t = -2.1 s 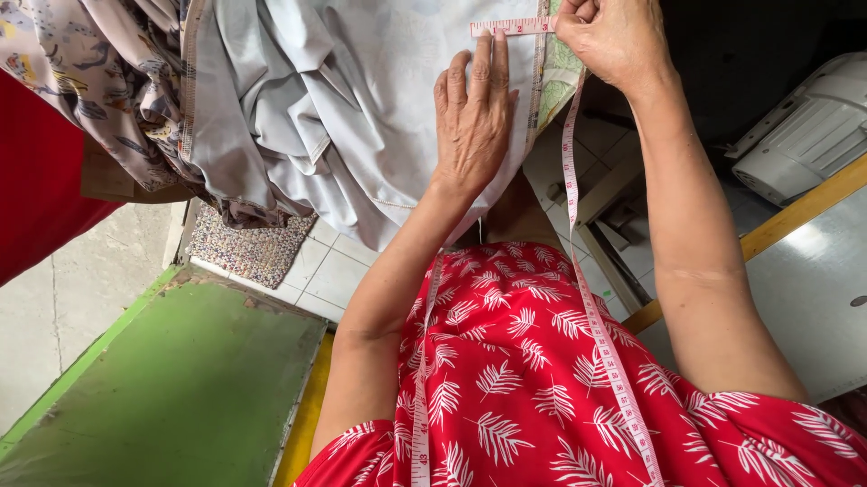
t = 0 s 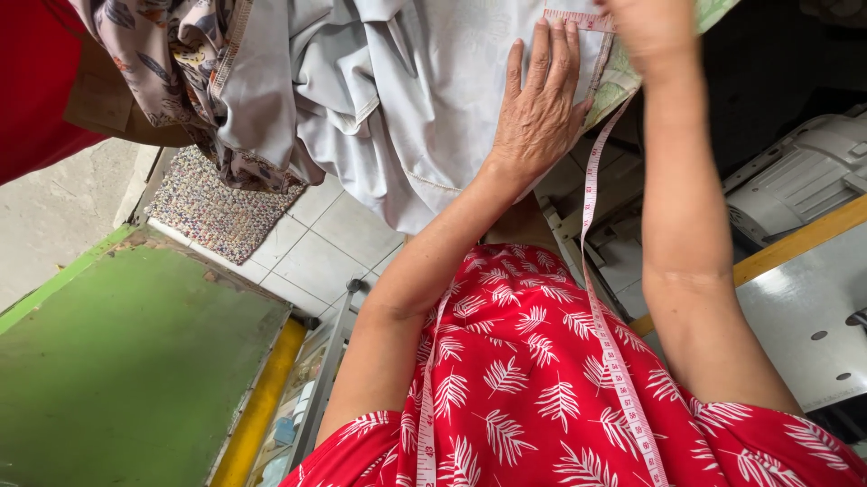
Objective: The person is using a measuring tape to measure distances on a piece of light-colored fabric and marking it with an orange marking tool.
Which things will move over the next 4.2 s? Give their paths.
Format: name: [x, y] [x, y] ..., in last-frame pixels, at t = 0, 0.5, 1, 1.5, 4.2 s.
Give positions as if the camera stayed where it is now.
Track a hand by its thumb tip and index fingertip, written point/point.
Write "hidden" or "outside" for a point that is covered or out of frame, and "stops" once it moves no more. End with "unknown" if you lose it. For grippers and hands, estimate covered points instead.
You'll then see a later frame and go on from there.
pink measuring tape: [592, 176] [598, 175] [621, 169] [628, 152] [598, 163]
orange marking tool: hidden [689, 38] [695, 49] hidden outside

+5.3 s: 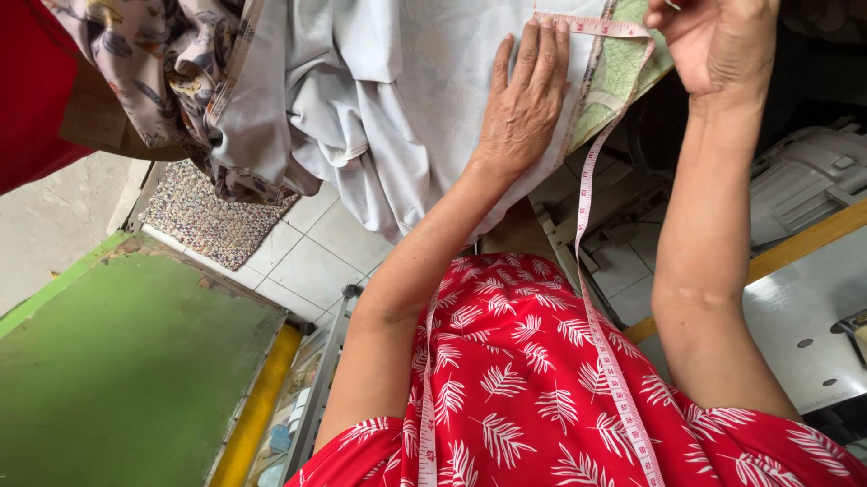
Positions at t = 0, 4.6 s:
pink measuring tape: [587, 183] [600, 142]
orange marking tool: [671, 4] outside
left hand: [564, 75]/[564, 28] [585, 26]/outside
right hand: outside [599, 17]/[602, 15]

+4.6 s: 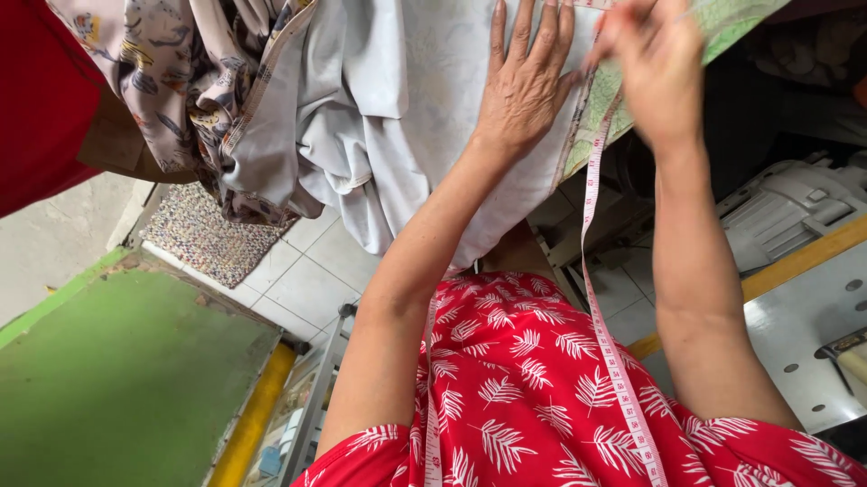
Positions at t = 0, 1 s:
pink measuring tape: [593, 176] [563, 316]
left hand: [579, 70]/[570, 4] [513, 105]/[487, 27]
right hand: [591, 67]/[593, 66] outside

